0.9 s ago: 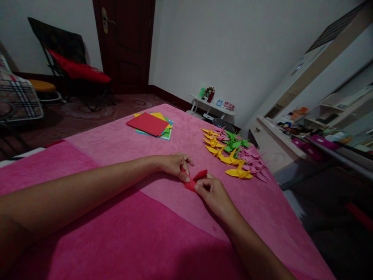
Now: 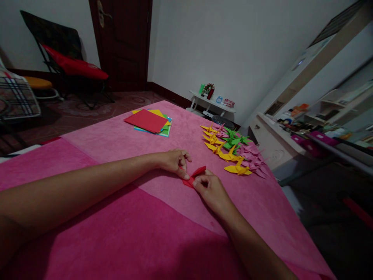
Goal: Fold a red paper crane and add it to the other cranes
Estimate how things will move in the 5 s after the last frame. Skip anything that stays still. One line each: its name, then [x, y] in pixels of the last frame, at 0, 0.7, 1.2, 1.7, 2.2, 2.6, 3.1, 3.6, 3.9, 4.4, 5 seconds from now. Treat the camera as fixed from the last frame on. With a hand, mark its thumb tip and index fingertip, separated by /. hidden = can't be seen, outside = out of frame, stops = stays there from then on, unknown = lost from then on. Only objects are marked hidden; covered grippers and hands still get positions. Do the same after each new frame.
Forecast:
left hand: [188, 179]/[184, 177] [188, 180]/[184, 176] [189, 180]/[185, 176] [189, 180]/[185, 176] [191, 184]/[185, 174] [192, 186]/[185, 174] [187, 176]/[179, 174] [182, 173]/[179, 173] [183, 175]/[182, 175] [182, 175]/[179, 174] [180, 175]/[179, 175]
right hand: [196, 183]/[198, 191] [203, 186]/[209, 193] [205, 191]/[208, 196] [206, 191]/[207, 196] [206, 190]/[206, 196] [205, 189]/[205, 194] [195, 192]/[191, 194] [194, 191]/[187, 183] [194, 192]/[185, 184] [194, 192]/[184, 185] [194, 191]/[182, 186]

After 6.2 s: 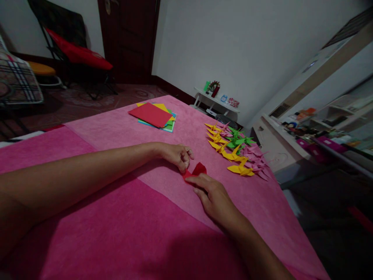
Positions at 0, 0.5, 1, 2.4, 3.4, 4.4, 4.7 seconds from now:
partly folded red paper crane: [193, 173] [192, 173] [195, 174] [217, 194] [219, 201] [217, 196] [215, 196]
left hand: [184, 174]/[182, 171] [179, 160]/[175, 161] [186, 176]/[183, 179] [219, 186]/[216, 189] [219, 188]/[213, 194] [220, 178]/[208, 189] [218, 177]/[208, 188]
right hand: [196, 188]/[185, 181] [197, 189]/[187, 182] [200, 189]/[196, 188] [226, 180]/[226, 168] [223, 182]/[223, 179] [235, 178]/[231, 174] [227, 183]/[223, 173]

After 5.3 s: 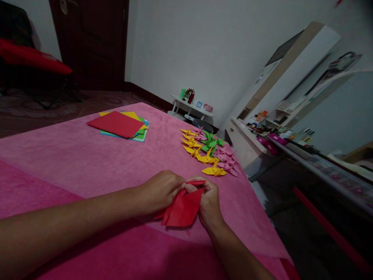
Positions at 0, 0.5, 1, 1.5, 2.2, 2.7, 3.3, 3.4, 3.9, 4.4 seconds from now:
partly folded red paper crane: [184, 206] [181, 200] [183, 207] [181, 206] [177, 167] [175, 175] [176, 175] [175, 176] [180, 166] [178, 153]
left hand: [185, 187]/[179, 199] [187, 183]/[178, 196] [187, 188]/[178, 200] [188, 186]/[179, 198] [182, 156]/[176, 163] [180, 163]/[175, 168] [181, 164]/[175, 170] [181, 165]/[175, 171] [179, 159]/[174, 164] [175, 145]/[175, 146]
right hand: [186, 186]/[188, 184] [194, 186]/[189, 179] [192, 189]/[189, 184] [196, 184]/[191, 192] [184, 157]/[182, 154] [184, 160]/[182, 161] [185, 159]/[182, 161] [187, 158]/[183, 162] [200, 153]/[188, 159] [180, 157]/[180, 161]

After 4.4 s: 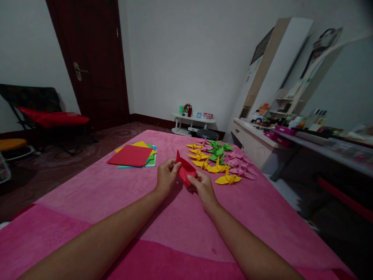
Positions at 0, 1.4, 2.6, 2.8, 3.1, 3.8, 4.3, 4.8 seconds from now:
partly folded red paper crane: [186, 170] [185, 168] [183, 167] [183, 167] [182, 165] [183, 165] [183, 165] [180, 162]
left hand: [182, 164]/[182, 165] [187, 171]/[190, 173] [184, 171]/[184, 172] [184, 172]/[185, 172] [185, 170]/[185, 168] [185, 171]/[187, 172] [186, 171]/[186, 171] [181, 169]/[182, 169]
right hand: [189, 174]/[190, 177] [192, 177]/[190, 177] [193, 175]/[193, 176] [193, 175]/[194, 176] [193, 176]/[197, 172] [195, 174]/[194, 173] [195, 174]/[197, 175] [190, 174]/[190, 177]

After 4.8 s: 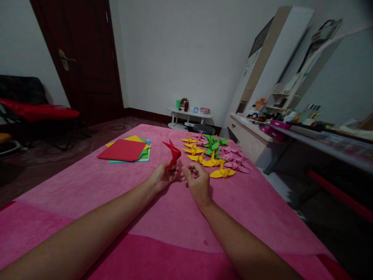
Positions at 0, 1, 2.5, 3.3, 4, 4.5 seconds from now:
partly folded red paper crane: [174, 156] [173, 175] [180, 172] [183, 167] [181, 173] [176, 177]
left hand: [175, 163]/[176, 163] [174, 172]/[171, 178] [179, 180]/[182, 178] [177, 172]/[181, 169] [178, 178]/[178, 175] [172, 181]/[170, 175]
right hand: [183, 168]/[184, 171] [178, 185]/[175, 178] [176, 182]/[174, 182] [194, 165]/[195, 160] [192, 168]/[195, 158] [180, 182]/[179, 183]

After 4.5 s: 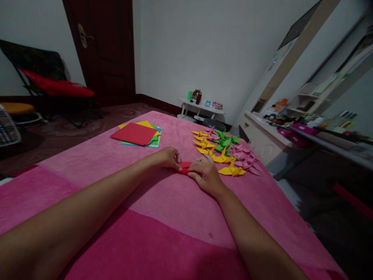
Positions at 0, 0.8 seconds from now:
left hand: [181, 171]/[179, 164] [188, 174]/[183, 176]

